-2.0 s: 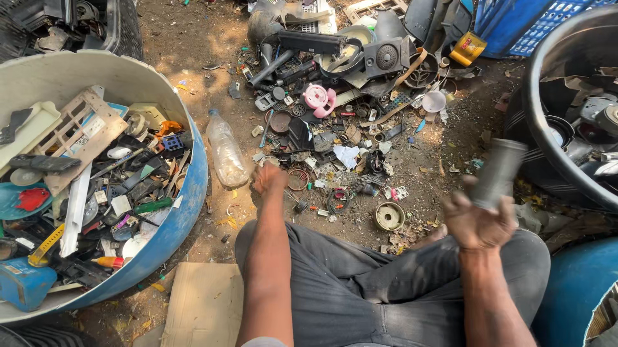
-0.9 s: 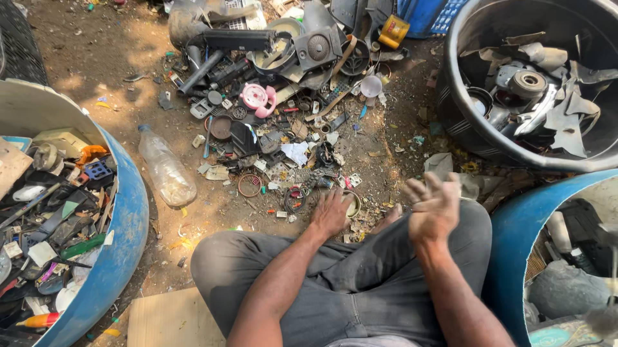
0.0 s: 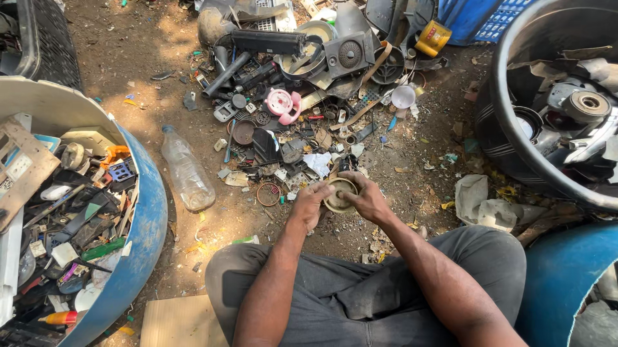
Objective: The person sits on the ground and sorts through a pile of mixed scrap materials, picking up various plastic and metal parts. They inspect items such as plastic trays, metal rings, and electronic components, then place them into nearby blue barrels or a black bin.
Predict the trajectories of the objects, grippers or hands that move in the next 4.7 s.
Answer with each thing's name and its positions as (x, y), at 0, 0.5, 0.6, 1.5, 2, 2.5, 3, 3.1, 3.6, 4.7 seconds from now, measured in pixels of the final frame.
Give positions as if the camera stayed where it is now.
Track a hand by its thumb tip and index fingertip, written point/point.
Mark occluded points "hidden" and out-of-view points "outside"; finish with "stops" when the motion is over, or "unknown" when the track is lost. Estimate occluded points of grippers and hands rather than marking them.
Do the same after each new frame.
cream round plastic cap: (340, 195) (321, 197) (324, 201) (581, 60) stops
small black round cap: hidden hidden hidden hidden (362, 153) (358, 170) (329, 197) (330, 194) (480, 127) hidden
small grey bottle with blue tip: hidden hidden hidden hidden hidden (352, 216) (352, 216) (352, 216) (352, 216) (300, 196)
left hand: (329, 187)/(332, 184) (320, 201)/(320, 183) (324, 204)/(322, 183) (295, 189)/(290, 191) (288, 187)/(278, 182) (305, 186)/(298, 183) (317, 192)/(322, 195) (310, 187)/(317, 198) (292, 189)/(292, 193) (286, 180)/(301, 185)
right hand: (341, 197)/(341, 175) (332, 209)/(331, 181) (333, 209)/(332, 187) (379, 175)/(381, 182) (360, 162)/(366, 147) (362, 176)/(366, 169) (333, 210)/(336, 201) (339, 199)/(342, 193) (447, 153)/(438, 147) (330, 217)/(329, 204)

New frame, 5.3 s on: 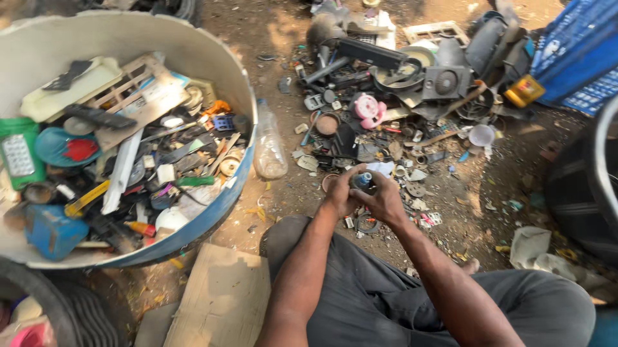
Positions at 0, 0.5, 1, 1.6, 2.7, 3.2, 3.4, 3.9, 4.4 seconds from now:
small grey bottle with blue tip: (362, 181) (427, 182) (105, 111) hidden hidden hidden hidden hidden hidden
long flat black plastic cover: hidden (333, 153) (265, 127) (164, 88) stops
black ridged plastic panel: (345, 141) (345, 141) (344, 133) (408, 195) (153, 149) stops
dusty sunglasses: hidden hidden hidden hidden hidden hidden hidden (338, 130) (358, 164)
left hand: (354, 167)/(367, 168) (318, 159)/(322, 164) (306, 164)/(304, 167) (337, 162)/(330, 158) (334, 178)/(326, 168) (334, 169)/(328, 154) (334, 162)/(333, 151) (328, 155)/(329, 152) (344, 165)/(342, 166)
right hand: (354, 192)/(362, 174) (415, 195)/(422, 187) (344, 146)/(352, 134) (419, 211)/(427, 192) (397, 193)/(396, 189) (409, 210)/(402, 209) (413, 209)/(407, 205) (379, 203)/(376, 204) (406, 196)/(410, 186)

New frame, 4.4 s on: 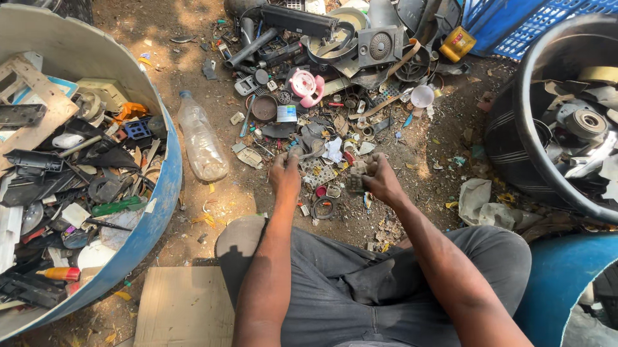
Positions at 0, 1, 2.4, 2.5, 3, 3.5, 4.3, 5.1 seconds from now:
dusty sunglasses: (307, 150) (321, 168) (384, 184) (380, 185) (436, 165) outside hidden hidden
tan rectangular plastic plate: hidden hidden (357, 155) (350, 167) (370, 159) hidden hidden hidden
bunch of perforated plastic scraps: hidden hidden (294, 157) (294, 157) (299, 163) (300, 170) (118, 154) outside
black square plastic piece: hidden hidden (317, 142) (317, 142) (317, 142) (317, 142) (317, 142) (338, 138)
left hand: (292, 154)/(292, 155) (317, 159)/(316, 160) (313, 151)/(304, 162) (313, 151)/(304, 162) (316, 155)/(311, 155) (325, 161)/(322, 160) (164, 145)/(120, 139) (275, 161)/(275, 164)
right hand: (361, 176)/(364, 165) (318, 179)/(315, 173) (387, 169)/(383, 164) (379, 170)/(379, 167) (405, 166)/(409, 162) (554, 130)/(549, 120) (361, 170)/(369, 152) (352, 144)/(350, 137)

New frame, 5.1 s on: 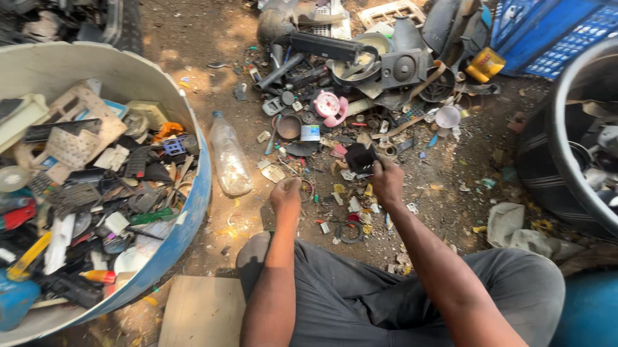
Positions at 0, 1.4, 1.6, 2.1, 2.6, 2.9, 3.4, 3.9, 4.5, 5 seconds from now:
black curved plastic shell: hidden hidden hidden hidden (369, 147) (394, 167) (503, 133) hidden hidden hidden
small white and blue cup: (310, 133) (310, 133) (310, 133) (310, 133) (310, 133) (310, 133) (310, 133) (310, 133) (331, 133) (320, 135)
left hand: (299, 179)/(298, 181) (315, 180)/(310, 174) (305, 172)/(300, 168) (312, 171)/(298, 164) (316, 165)/(314, 162) (338, 172)/(337, 171) (322, 172)/(321, 170) (280, 149)/(272, 147) (354, 161)/(345, 151) (378, 153)/(370, 127)
right hand: (375, 163)/(372, 156) (382, 193)/(382, 185) (396, 177)/(398, 169) (352, 132)/(354, 121) (394, 157)/(392, 158) (414, 177)/(410, 172) (504, 165)/(502, 160) (381, 211)/(394, 191) (375, 207)/(385, 185) (375, 203)/(381, 183)

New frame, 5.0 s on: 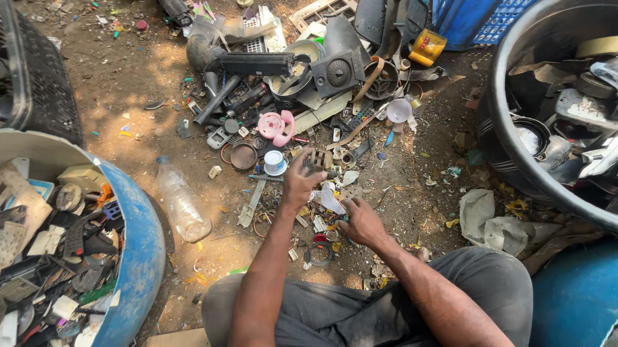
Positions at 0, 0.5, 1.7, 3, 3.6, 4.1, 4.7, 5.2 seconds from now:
brown round lid: (243, 156) (246, 156) (321, 209) outside outside outside hidden hidden
clear plastic bottle with blue cap: (182, 201) (182, 201) (175, 206) (215, 178) (210, 181) (251, 240) hidden hidden
left hand: (327, 175)/(315, 150) (267, 172)/(256, 158) (210, 217)/(166, 228) (231, 199)/(224, 201) (229, 230)/(219, 205) (223, 312)/(184, 297) outside (287, 256)/(268, 234)
right hand: (338, 223)/(343, 200) (333, 219)/(332, 211) (333, 219)/(336, 210) outside/(195, 313) (357, 221)/(349, 211) (362, 217)/(359, 210) (355, 226)/(347, 209) (458, 244)/(447, 226)

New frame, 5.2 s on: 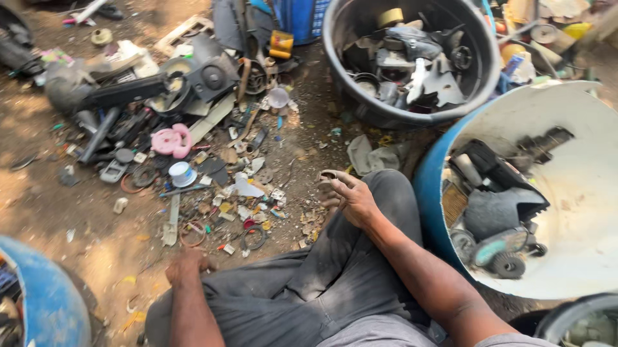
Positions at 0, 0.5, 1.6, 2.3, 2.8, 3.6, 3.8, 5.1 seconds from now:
left hand: (212, 267)/(185, 254) (197, 262)/(192, 263) (229, 246)/(229, 228) outside outside (206, 193)/(195, 197) (124, 181)/(118, 190) (164, 129)/(158, 132)
right hand: (334, 181)/(325, 172) (393, 152)/(364, 155) (236, 233)/(232, 219) (218, 252)/(208, 236) (209, 304)/(183, 309) (271, 173)/(279, 156) (267, 174)/(275, 155) (269, 169)/(278, 151)

